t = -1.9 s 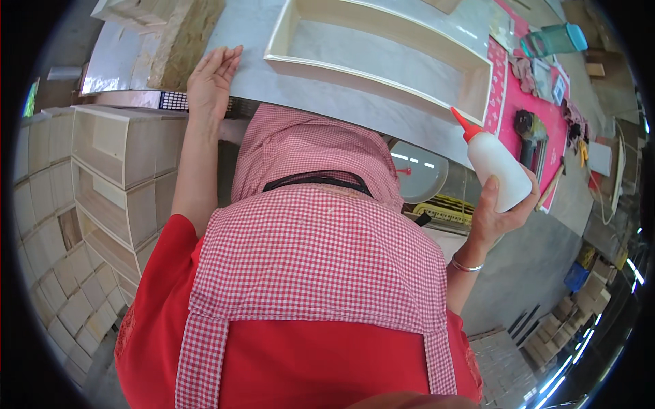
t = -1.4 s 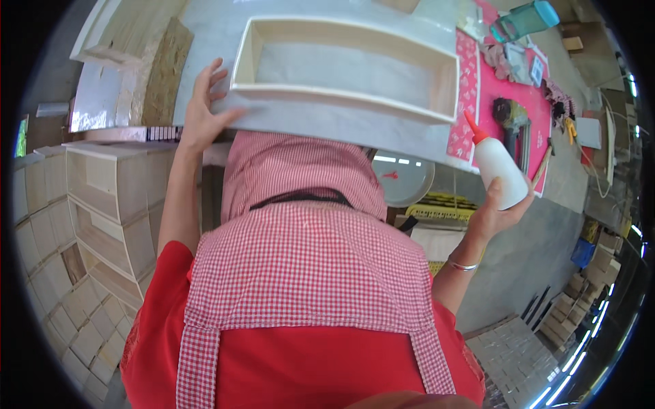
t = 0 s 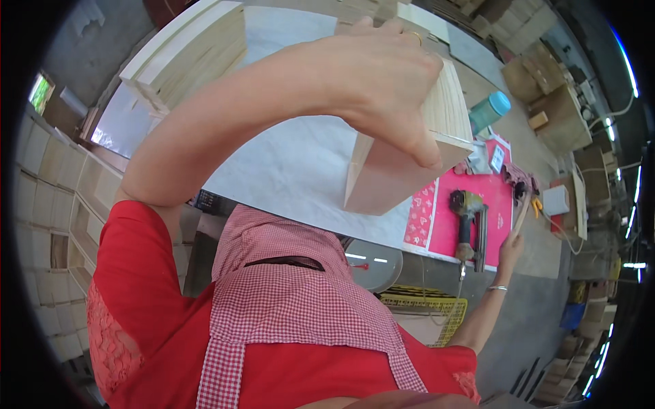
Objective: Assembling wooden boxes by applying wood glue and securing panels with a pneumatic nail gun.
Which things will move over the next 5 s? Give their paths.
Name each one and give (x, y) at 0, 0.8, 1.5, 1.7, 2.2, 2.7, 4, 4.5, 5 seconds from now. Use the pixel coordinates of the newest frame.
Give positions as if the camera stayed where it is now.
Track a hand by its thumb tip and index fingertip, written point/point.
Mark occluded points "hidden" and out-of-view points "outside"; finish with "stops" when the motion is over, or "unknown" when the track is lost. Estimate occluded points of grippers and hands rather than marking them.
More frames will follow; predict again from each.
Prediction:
rectangular wooden box frame: (404, 143) (416, 160) (418, 160) (418, 161) (303, 138) (296, 148) (298, 160) (288, 158) (306, 187)
hammer with wooden handle: (522, 213) (534, 338) (549, 318) (534, 295) (530, 249) (490, 228) stops
thin plywood panel: hidden hidden hidden hidden (407, 330) (407, 330) (470, 338) (333, 154) (297, 151)
left hand: (421, 141)/(402, 79) (443, 171)/(443, 96) (448, 171)/(437, 113) (448, 173)/(433, 113) (219, 109)/(220, 76) (212, 163)/(215, 130) (199, 173)/(199, 153) (233, 175)/(229, 160) (235, 166)/(230, 156)
right hand: (511, 231)/(514, 233) (519, 295)/(545, 264) (520, 299)/(545, 272) (515, 298)/(538, 269) (510, 260)/(511, 265) (489, 312)/(490, 317) (457, 327)/(447, 334) (391, 210)/(385, 144) (364, 182)/(345, 127)

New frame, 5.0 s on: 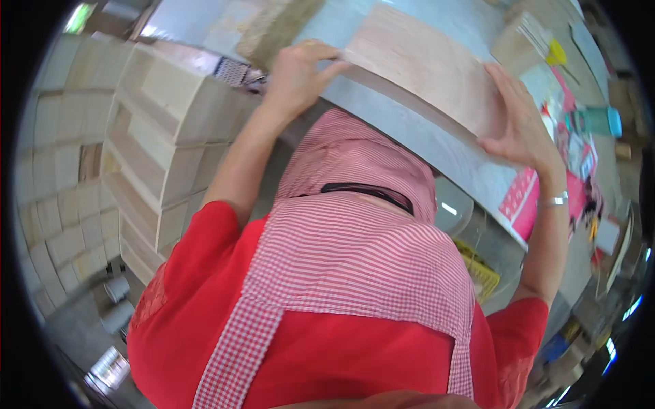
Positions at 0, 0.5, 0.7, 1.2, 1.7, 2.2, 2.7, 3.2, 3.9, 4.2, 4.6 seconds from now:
rectangular wooden box frame: (414, 102) (414, 102) (414, 102) (414, 102) (414, 102) (414, 102) (414, 102) (414, 102) (414, 102) (414, 102) (443, 117)
thin plywood panel: (425, 70) (436, 76) (436, 75) (440, 81) (435, 82) (427, 74) (427, 74) (427, 74) (427, 74) (427, 74) (451, 95)
pneumatic nail gun: (545, 215) (545, 215) (545, 215) (545, 215) (545, 215) (552, 203) (553, 200) (550, 217) (547, 213) (548, 210) (547, 202)
left hand: (342, 66)/(337, 53) (333, 63)/(327, 53) (330, 61)/(325, 52) (326, 62)/(321, 52) (322, 62)/(318, 51) (406, 83)/(413, 43) (489, 152)/(505, 108) (483, 138)/(499, 99) (489, 148)/(503, 114) (445, 123)/(465, 70) (413, 101)/(429, 50)
right hand: (490, 134)/(492, 67) (475, 130)/(478, 66) (471, 126)/(477, 69) (508, 174)/(512, 171) (503, 171)/(506, 173) (543, 213)/(559, 216) (542, 215)/(554, 216) (535, 229)/(538, 229) (529, 223)/(532, 224) (528, 220)/(531, 224) unknown

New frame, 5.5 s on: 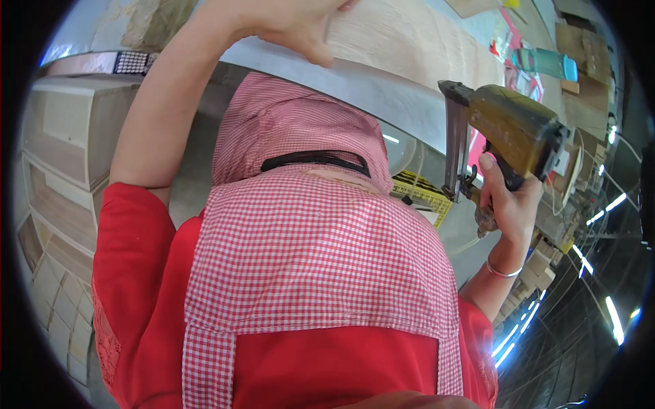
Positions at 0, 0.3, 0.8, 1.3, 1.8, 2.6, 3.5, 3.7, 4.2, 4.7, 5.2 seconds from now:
rectangular wooden box frame: (384, 56) (418, 46) (422, 33) (445, 29) (335, 8) (388, 43) (395, 54) (392, 54) (394, 45) (410, 75) (403, 74)
thin plywood panel: (394, 36) (416, 30) (426, 31) (439, 27) (340, 8) (407, 34) (409, 46) (408, 47) (402, 35) (401, 45) (399, 46)
pneumatic nail gun: (501, 133) (497, 116) (482, 101) (495, 105) (489, 116) (495, 154) (505, 141) (504, 138) (503, 150) (518, 159) (516, 158)
left hand: (329, 59)/(353, 1) (363, 50)/(380, 3) (374, 47)/outside (364, 40)/outside (297, 121)/(262, 61) outside outside outside outside (408, 58)/(425, 18) (384, 66)/(394, 23)
right hand: (481, 154)/(484, 152) (474, 144)/(479, 127) (457, 138)/(460, 122) (453, 140)/(462, 124) (462, 142)/(472, 127) (475, 172)/(485, 164) (487, 161)/(494, 149) (487, 159)/(495, 146) (483, 164)/(491, 154) (501, 168)/(503, 169) (498, 169)/(499, 169)

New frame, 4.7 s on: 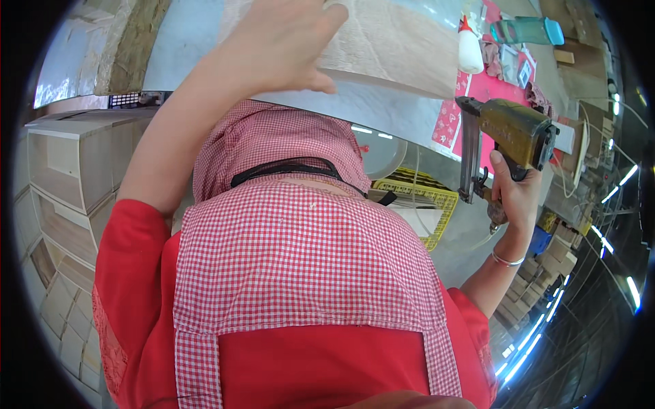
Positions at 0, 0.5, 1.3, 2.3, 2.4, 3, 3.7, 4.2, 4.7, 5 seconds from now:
rectangular wooden box frame: (348, 66) (348, 68) (380, 65) (351, 42) (351, 41) (360, 40) (353, 48) (345, 45) (296, 3) outside
thin plywood panel: (356, 39) (358, 41) (394, 51) (366, 30) (366, 28) (374, 30) (358, 29) (353, 37) (297, 10) outside
pneumatic nail gun: (507, 139) (504, 138) (469, 126) (307, 117) (313, 111) (275, 113) (194, 49) (221, 39) (518, 106) (497, 115)
left hand: (349, 49)/(352, 2) (330, 64)/(332, 17) (371, 72)/(375, 23) (291, 91)/outside (294, 89)/outside (299, 75)/(288, 1) (301, 91)/outside (298, 89)/outside (165, 74)/(225, 77) (203, 84)/(211, 93)
right hand: (490, 153)/(495, 154) (487, 154)/(490, 154) (458, 151)/(464, 148) (385, 154)/(406, 125) (380, 159)/(401, 121) (377, 153)/(396, 126) (363, 80)/(384, 67) (385, 77)/(404, 69) (502, 125)/(522, 112) (485, 128)/(502, 116)

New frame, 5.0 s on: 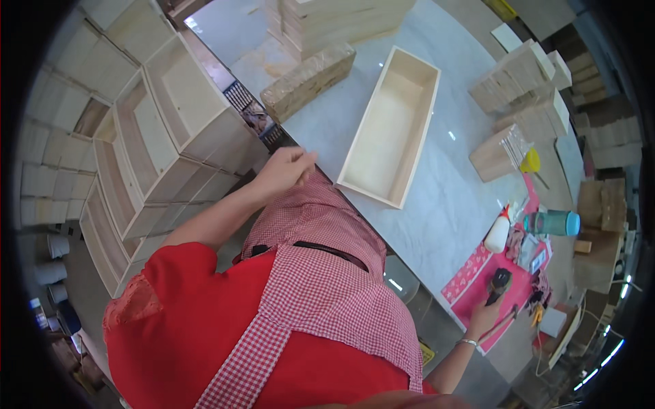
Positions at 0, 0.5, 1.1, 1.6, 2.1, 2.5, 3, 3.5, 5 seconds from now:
rectangular wooden box frame: (391, 128) (392, 126) (83, 246) (111, 218) (114, 162) (114, 162) (114, 162) hidden hidden
thin plywood panel: (389, 131) (398, 131) (84, 243) (116, 206) hidden hidden hidden hidden hidden
long pale wooden board: hidden hidden hidden hidden hidden outside outside (354, 100) (393, 149)
short wooden board: hidden hidden hidden hidden (516, 144) (506, 149) (498, 198) (459, 219) (420, 196)
left hand: (318, 159)/(314, 167) (358, 143)/(365, 131) (85, 254)/(83, 242) (113, 227)/(109, 220) (75, 197)/(71, 196) (302, 50)/(286, 58) outside (309, 94)/(341, 56) (394, 201)/(433, 168)
right hand: (486, 297)/(504, 291) (495, 284)/(510, 284) (502, 235)/(523, 233) (502, 224)/(523, 219) (480, 177)/(508, 193) (475, 155)/(503, 179) (479, 194)/(512, 207) (438, 224)/(475, 209) (392, 207)/(424, 172)

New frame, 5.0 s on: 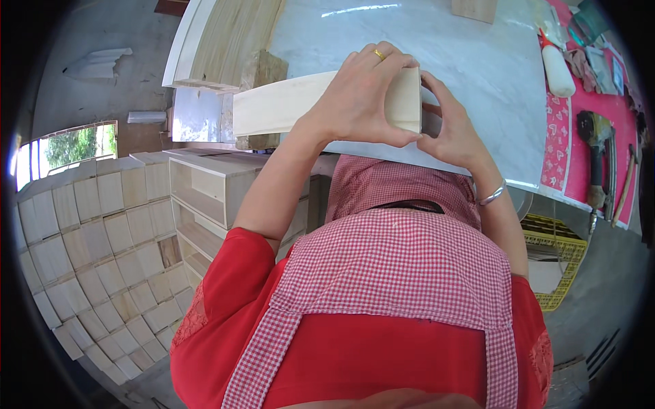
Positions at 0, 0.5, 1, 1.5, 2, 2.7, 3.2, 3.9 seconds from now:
pneumatic nail gun: (599, 151) (599, 151) (599, 151) (599, 151) (599, 151) (599, 151) (599, 151) (603, 132)
long pale wooden board: (322, 102) (324, 101) (326, 97) (331, 96) (336, 99) (340, 99) (329, 103) (311, 98)
left hand: (407, 130)/(412, 66) (406, 128)/(413, 66) (406, 128)/(411, 68) (408, 130)/(412, 67) (404, 127)/(410, 64) (402, 127)/(409, 65) (405, 124)/(407, 63) (424, 116)/(423, 59)
right hand: (421, 132)/(419, 74) (420, 133)/(419, 74) (418, 135)/(418, 75) (413, 136)/(423, 77) (411, 175)/(427, 116) (409, 158)/(427, 93) (475, 159)/(488, 119) (598, 155)/(613, 146)

